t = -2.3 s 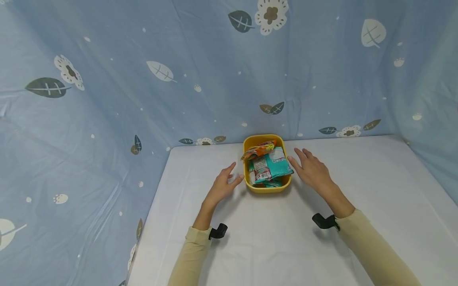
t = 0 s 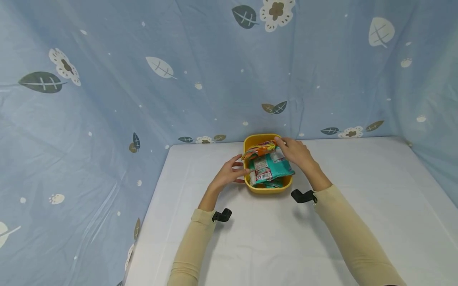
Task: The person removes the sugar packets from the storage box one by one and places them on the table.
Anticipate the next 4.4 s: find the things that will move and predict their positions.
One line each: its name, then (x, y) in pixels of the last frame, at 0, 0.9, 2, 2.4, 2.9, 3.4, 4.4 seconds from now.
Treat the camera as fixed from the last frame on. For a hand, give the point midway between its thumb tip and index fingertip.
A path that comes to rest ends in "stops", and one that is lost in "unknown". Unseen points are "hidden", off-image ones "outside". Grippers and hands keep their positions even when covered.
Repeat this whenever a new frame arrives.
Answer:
right hand: (279, 139) (274, 136) (270, 136) (269, 139) (270, 140) (266, 141) (264, 142)

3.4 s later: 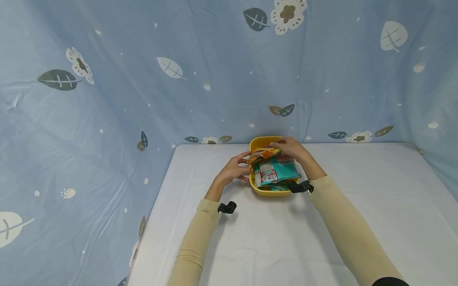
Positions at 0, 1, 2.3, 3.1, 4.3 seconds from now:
orange Fox's candy bag: (264, 154) (265, 153) (271, 152) (273, 152) (275, 151)

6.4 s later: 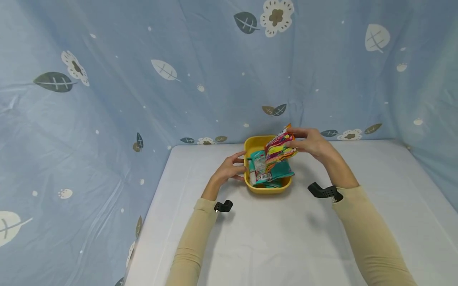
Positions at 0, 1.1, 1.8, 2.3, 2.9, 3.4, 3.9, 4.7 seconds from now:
orange Fox's candy bag: (281, 148) (296, 146) (304, 145) (308, 146) (311, 148) (313, 149) (314, 152) (316, 155)
right hand: (286, 136) (303, 135) (312, 134) (316, 133) (320, 135) (322, 136) (323, 139) (325, 142)

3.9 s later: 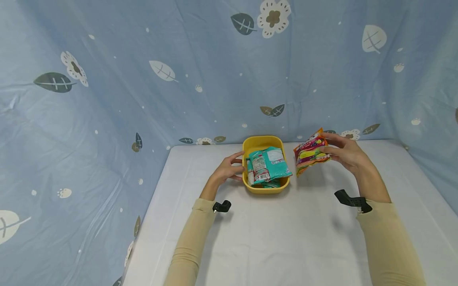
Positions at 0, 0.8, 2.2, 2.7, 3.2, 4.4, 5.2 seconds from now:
orange Fox's candy bag: (312, 152) (313, 155) (310, 160) (310, 162) (309, 163) (310, 167) (311, 170)
right hand: (321, 139) (323, 143) (319, 148) (320, 149) (322, 152) (324, 160) (322, 164)

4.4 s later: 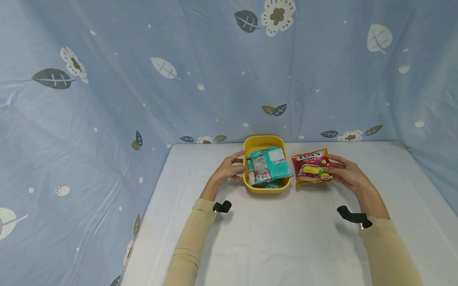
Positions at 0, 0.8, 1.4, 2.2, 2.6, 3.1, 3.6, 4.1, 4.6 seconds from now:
right hand: (326, 160) (324, 164) (324, 167) (325, 169) stops

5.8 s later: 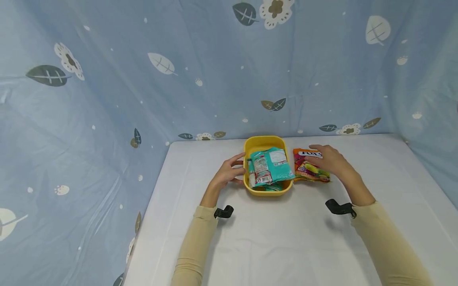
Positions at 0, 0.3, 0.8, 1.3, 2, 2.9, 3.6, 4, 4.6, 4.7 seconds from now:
teal candy packet: (272, 167) (272, 167) (272, 167) (271, 167) (271, 167) (264, 164) stops
right hand: (308, 153) (297, 151) (287, 153) (279, 155) (276, 158) (271, 154) (268, 155) stops

